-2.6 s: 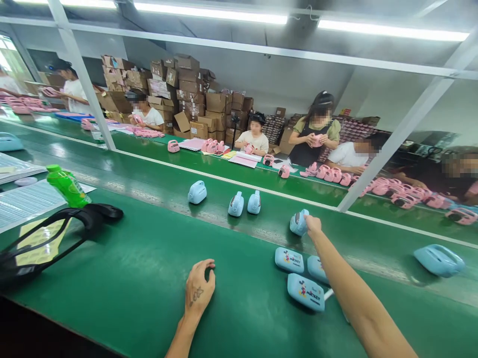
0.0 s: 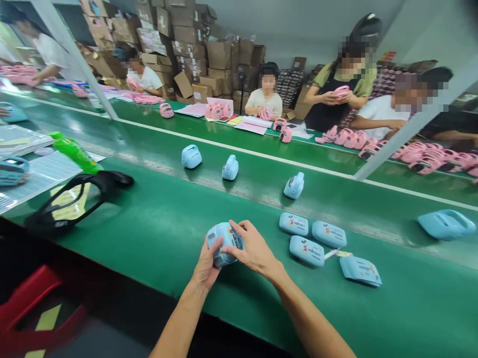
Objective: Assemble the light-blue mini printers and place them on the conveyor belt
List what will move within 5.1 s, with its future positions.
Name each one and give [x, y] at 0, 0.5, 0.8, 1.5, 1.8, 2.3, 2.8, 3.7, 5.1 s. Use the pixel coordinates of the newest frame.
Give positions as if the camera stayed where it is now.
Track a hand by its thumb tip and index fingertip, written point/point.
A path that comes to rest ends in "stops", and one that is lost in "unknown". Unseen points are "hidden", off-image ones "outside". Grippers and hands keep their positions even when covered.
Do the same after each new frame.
light-blue mini printer body: [223, 245] [219, 250] [219, 248] [221, 242] [219, 240] [221, 248] [222, 248] [229, 226] [229, 226]
light-blue Mickey cover: [230, 241] [226, 248] [225, 247] [218, 238] [216, 237] [230, 246] [230, 248] [228, 230] [232, 219]
left hand: [222, 235]/[220, 228] [221, 241]/[219, 229] [222, 237]/[223, 228] [205, 232]/[223, 228] [201, 235]/[220, 226] [223, 240]/[217, 228] [226, 242]/[220, 231] [213, 227]/[211, 218] [224, 213]/[222, 209]
right hand: [221, 249]/[227, 221] [221, 283]/[218, 227] [224, 275]/[219, 227] [245, 222]/[239, 214] [239, 229]/[236, 214] [225, 279]/[218, 232] [227, 279]/[218, 234] [232, 239]/[233, 218] [239, 212]/[233, 220]

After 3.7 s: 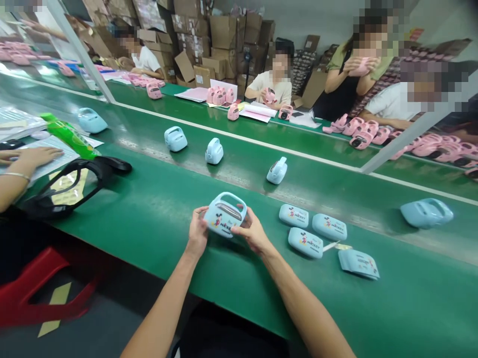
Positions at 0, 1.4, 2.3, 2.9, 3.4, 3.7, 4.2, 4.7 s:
light-blue mini printer body: [226, 216] [227, 216] [227, 219] [228, 224] [233, 226] [234, 221] [236, 203] [237, 206]
light-blue Mickey cover: [223, 221] [228, 209] [226, 226] [224, 230] [229, 235] [231, 230] [236, 206] [239, 197]
left hand: [210, 217]/[209, 207] [221, 203]/[220, 198] [224, 231]/[213, 206] [221, 237]/[219, 212] [208, 211]/[228, 213] [211, 207]/[225, 211] [232, 198]/[231, 188] [231, 190]/[233, 188]
right hand: [229, 229]/[231, 208] [238, 202]/[231, 210] [230, 236]/[233, 205] [228, 236]/[232, 215] [229, 239]/[235, 217] [229, 236]/[234, 216] [241, 207]/[248, 196] [249, 205]/[249, 193]

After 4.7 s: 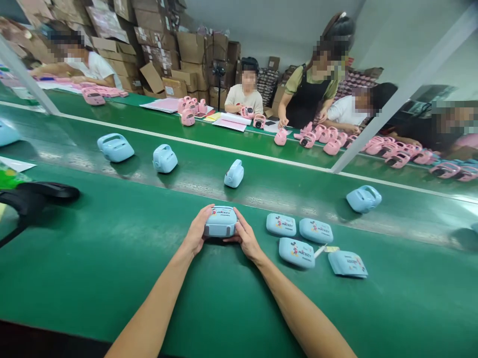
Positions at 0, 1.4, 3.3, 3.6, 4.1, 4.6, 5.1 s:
light-blue mini printer body: [220, 224] [219, 224] hidden [258, 177] stops
light-blue mini printer body: [364, 199] [364, 199] [364, 199] [352, 189] [342, 193] [293, 221] [231, 256]
light-blue Mickey cover: [222, 215] [220, 233] hidden hidden hidden hidden hidden
left hand: [212, 208]/[214, 205] [222, 237]/[218, 215] [206, 211]/[198, 201] [207, 212]/[202, 204] [239, 225]/[238, 205] unknown
right hand: [234, 222]/[233, 208] [220, 239]/[228, 215] unknown

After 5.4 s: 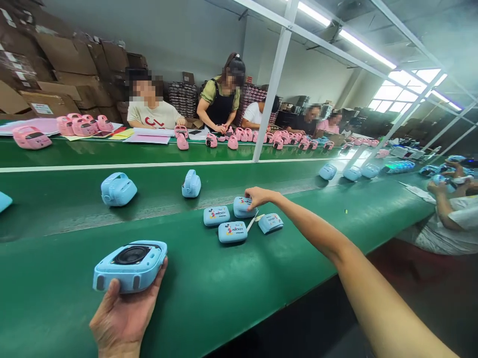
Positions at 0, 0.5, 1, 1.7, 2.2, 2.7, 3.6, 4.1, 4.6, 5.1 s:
light-blue mini printer body: [131, 266] [136, 287] [128, 304] [134, 303] [133, 298] [129, 301] [130, 301] [129, 307] [132, 304] [129, 303]
light-blue Mickey cover: [244, 206] [172, 256] [139, 292] [145, 296] [123, 303] [113, 310] [137, 299] [146, 296] [148, 294] [139, 298]
left hand: [123, 274]/[128, 254] [120, 295]/[114, 275] [124, 299]/[117, 284] [129, 298]/[121, 285] [109, 304]/[124, 286] [92, 312]/[127, 278] [118, 299]/[110, 291] [141, 291]/[115, 286] [145, 286]/[118, 283] [132, 298]/[104, 293]
right hand: [248, 211]/[244, 201] [175, 260]/[168, 246] [139, 338]/[125, 277] [153, 338]/[119, 288] [163, 302]/[132, 263] [161, 303]/[132, 259] [152, 340]/[118, 283] [158, 333]/[120, 283] [157, 331]/[121, 283] [144, 333]/[125, 265]

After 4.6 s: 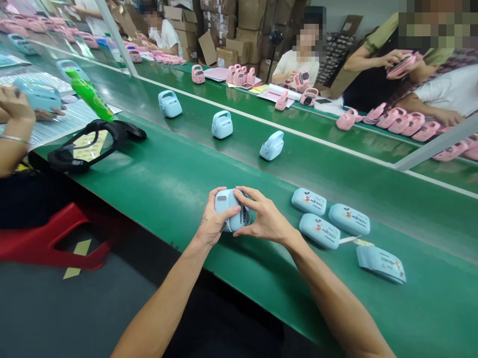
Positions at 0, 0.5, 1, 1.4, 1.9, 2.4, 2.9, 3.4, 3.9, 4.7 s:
light-blue mini printer body: [230, 211] [229, 209] [229, 203] [232, 202] [238, 200] [239, 202] [228, 192] [234, 191] [241, 205] [245, 210]
light-blue Mickey cover: [240, 213] [235, 211] [230, 214] [232, 212] [237, 207] [237, 208] [227, 200] [236, 201] [241, 216] [244, 222]
left hand: [240, 206]/[225, 191] [231, 207]/[218, 190] [230, 212]/[218, 185] [226, 206]/[220, 187] [218, 179]/[237, 190] [219, 179]/[237, 192] [206, 180]/[218, 182] [215, 185]/[225, 183] [243, 225]/[232, 197] [251, 222]/[251, 204]
right hand: [234, 239]/[229, 192] [229, 234]/[233, 182] [235, 221]/[240, 189] [233, 217]/[242, 190] [229, 218]/[245, 183] [233, 217]/[244, 192] [247, 194]/[242, 180] [251, 200]/[247, 180] [251, 212]/[249, 183] [249, 220]/[257, 196]

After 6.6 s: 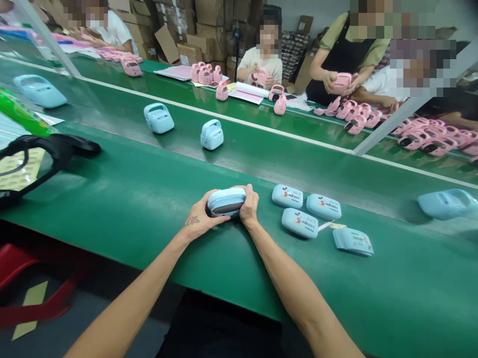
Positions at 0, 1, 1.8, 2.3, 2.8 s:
light-blue mini printer body: [226, 202] [225, 196] [224, 181] [222, 201] [220, 203]
light-blue Mickey cover: [228, 210] [224, 204] [224, 186] [218, 209] [216, 211]
left hand: [229, 217]/[220, 192] [207, 174]/[215, 188] [215, 172]/[219, 172] [197, 181]/[212, 188] [195, 184]/[212, 190]
right hand: [250, 185]/[230, 193] [245, 181]/[231, 188] [235, 187]/[233, 178] [219, 214]/[225, 194] [222, 214]/[224, 197]

